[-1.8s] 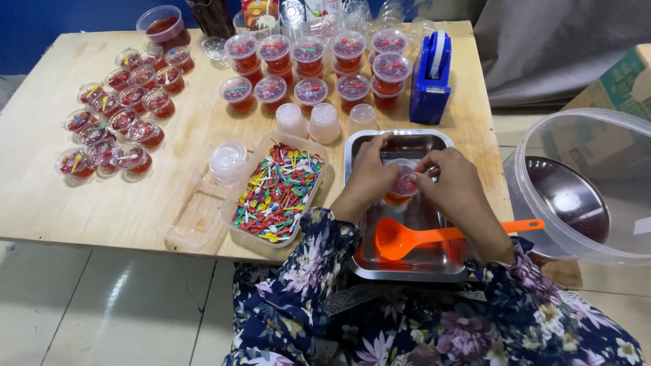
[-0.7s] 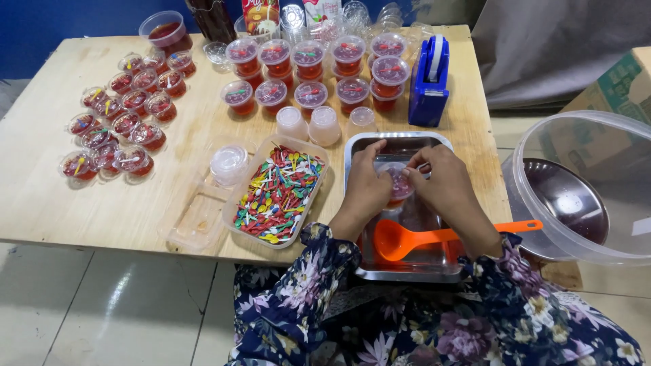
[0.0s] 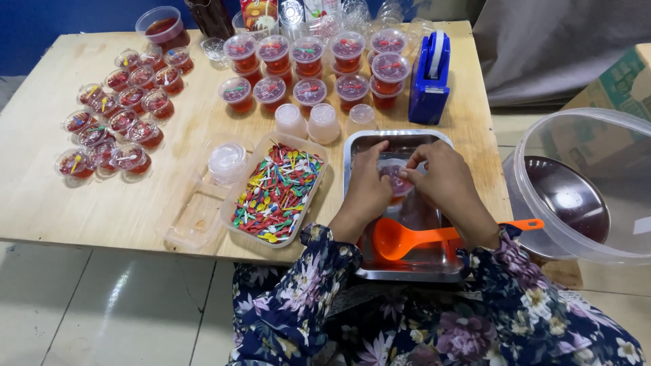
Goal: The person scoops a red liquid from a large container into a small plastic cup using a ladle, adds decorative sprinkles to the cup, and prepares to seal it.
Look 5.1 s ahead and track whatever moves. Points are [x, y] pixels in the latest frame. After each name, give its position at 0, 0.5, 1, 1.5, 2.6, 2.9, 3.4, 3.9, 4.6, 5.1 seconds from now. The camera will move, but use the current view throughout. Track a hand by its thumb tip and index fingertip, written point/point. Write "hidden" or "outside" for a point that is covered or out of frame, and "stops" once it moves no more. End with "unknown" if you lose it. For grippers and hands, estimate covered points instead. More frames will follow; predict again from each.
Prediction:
lidded plastic cup of red liquid: [396, 182] [395, 182] [395, 180] [397, 178] [397, 178] [399, 180] [396, 181] [397, 180] [388, 181] [383, 185]
left hand: [385, 176]/[385, 142] [384, 177]/[380, 141] [383, 169]/[385, 137] [387, 177]/[386, 142] [386, 169]/[391, 141] [390, 180]/[394, 144] [382, 165]/[385, 134] [385, 171]/[385, 137] [355, 187]/[356, 149] [272, 173]/[279, 160]
right hand: [407, 173]/[410, 170] [402, 170]/[407, 167] [405, 176]/[409, 174] [402, 166]/[406, 164] [406, 170]/[411, 167] [402, 165]/[407, 164] [409, 176]/[412, 173] [408, 170]/[410, 167] [402, 168]/[406, 164] [317, 173]/[316, 169]

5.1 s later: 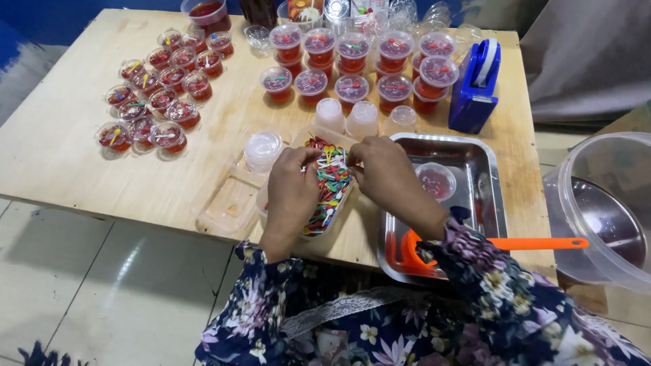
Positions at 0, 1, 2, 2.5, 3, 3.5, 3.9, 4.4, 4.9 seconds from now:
tiny red plastic spoon: hidden hidden [408, 167] hidden hidden hidden [428, 155] [439, 176] [436, 181]
left hand: [313, 166]/[321, 154] [318, 171]/[321, 151] [398, 176]/[409, 158] [403, 177]/[402, 168] [401, 187]/[390, 169] [401, 185]/[392, 174] [407, 170]/[407, 158] [426, 182]/[425, 176] [424, 181]/[425, 177]
right hand: [354, 171]/[354, 167] [342, 169]/[344, 167] [402, 175]/[407, 166] [422, 159]/[421, 155] [407, 155]/[404, 156] [409, 154]/[404, 156] [430, 145]/[419, 139] [448, 176]/[443, 169] [448, 179]/[444, 175]

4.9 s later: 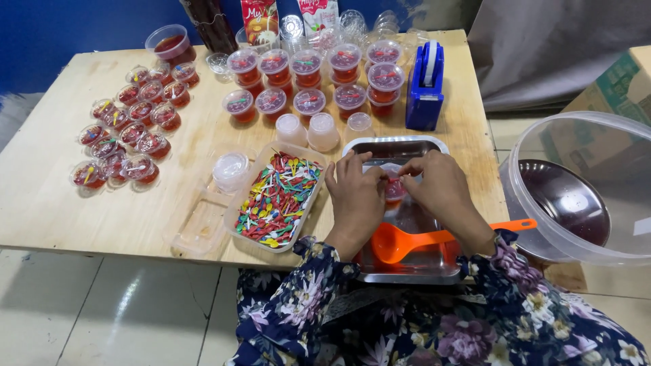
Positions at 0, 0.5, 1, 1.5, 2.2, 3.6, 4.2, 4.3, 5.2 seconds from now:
left hand: [384, 183]/[384, 179] [384, 184]/[384, 178] [380, 182]/[379, 178] [398, 114]/[403, 113] [429, 99]/[427, 98] [422, 115]/[426, 121] [421, 114]/[420, 123] [422, 114]/[422, 123] [380, 180]/[380, 180]
right hand: [406, 178]/[403, 175] [400, 183]/[400, 178] [408, 182]/[405, 173] [453, 97]/[450, 105] [433, 97]/[434, 97] [430, 114]/[433, 113] [433, 116]/[432, 115] [433, 116]/[434, 115] [393, 172]/[393, 166]

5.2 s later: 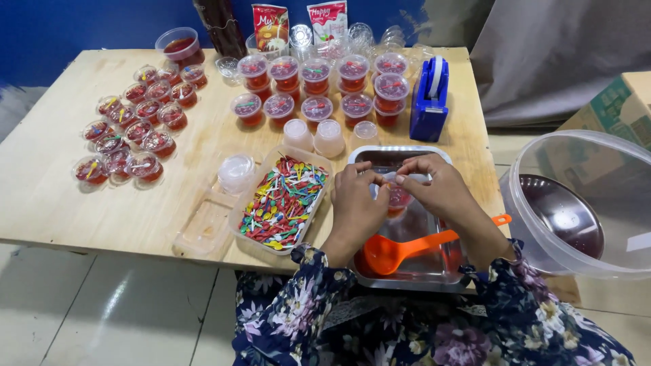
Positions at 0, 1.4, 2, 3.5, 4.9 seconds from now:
left hand: [385, 187]/[385, 188] [393, 205]/[395, 193] [397, 210]/[396, 197] [381, 196]/[388, 182] [382, 201]/[393, 186]
right hand: [397, 180]/[398, 174] [401, 178]/[402, 178] [400, 180]/[400, 178] [404, 197]/[407, 193] [401, 191]/[406, 188]

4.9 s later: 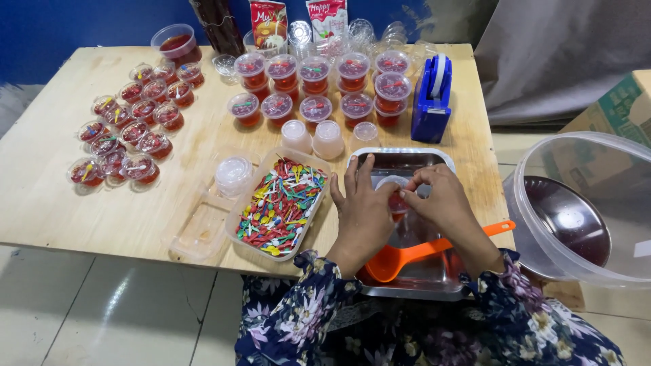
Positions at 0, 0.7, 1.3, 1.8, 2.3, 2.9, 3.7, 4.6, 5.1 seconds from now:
lidded plastic cup of red liquid: [395, 196] [395, 198] [395, 197] [395, 198] [397, 198] [393, 199] [391, 184] [352, 99] [357, 96]
tiny red plastic spoon: hidden [397, 194] [396, 193] [397, 193] [398, 194] [394, 194] [391, 178] [351, 92] [357, 89]
left hand: [384, 206]/[396, 191] [385, 210]/[395, 196] [387, 219]/[396, 203] [387, 212]/[397, 190] [379, 208]/[389, 178] [386, 218]/[372, 184] [372, 202]/[367, 169] [341, 84]/[343, 74] [344, 82]/[348, 76]
right hand: [403, 195]/[409, 191] [407, 185]/[412, 182] [404, 181]/[408, 180] [405, 196]/[409, 193] [411, 195]/[414, 189] [413, 190]/[409, 180] [407, 175]/[405, 164] [365, 109]/[364, 92] [362, 115]/[370, 95]

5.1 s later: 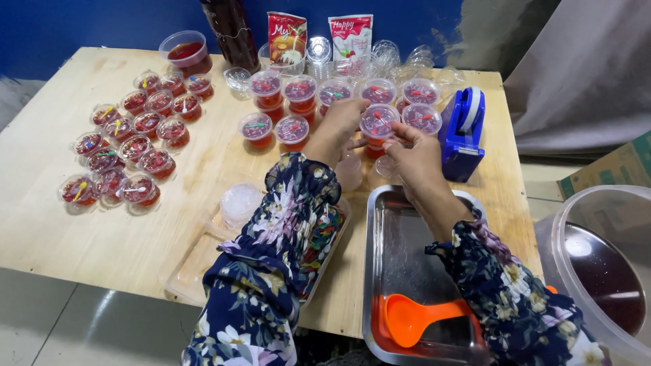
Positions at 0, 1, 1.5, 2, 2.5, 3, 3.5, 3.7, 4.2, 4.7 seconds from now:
empty clear plastic cup: [386, 168] [392, 167] [389, 163] [412, 207] [407, 278] [406, 282] [417, 266] stops
left hand: [367, 109]/[370, 101] [386, 156]/[379, 141] [384, 166]/[374, 143] [399, 225]/[387, 184] [409, 290]/[393, 251] [410, 305]/[397, 262] [399, 310]/[389, 269] [382, 317]/[375, 280] [328, 310]/[318, 272] [402, 321]/[401, 296]
right hand: [384, 146]/[394, 124] [402, 173]/[395, 156] [403, 172]/[397, 149] [435, 230]/[434, 191] [431, 299]/[431, 253] [417, 280]/[424, 272] [424, 282]/[431, 273] [421, 290]/[428, 280] [428, 255]/[426, 243] [455, 322]/[450, 301]

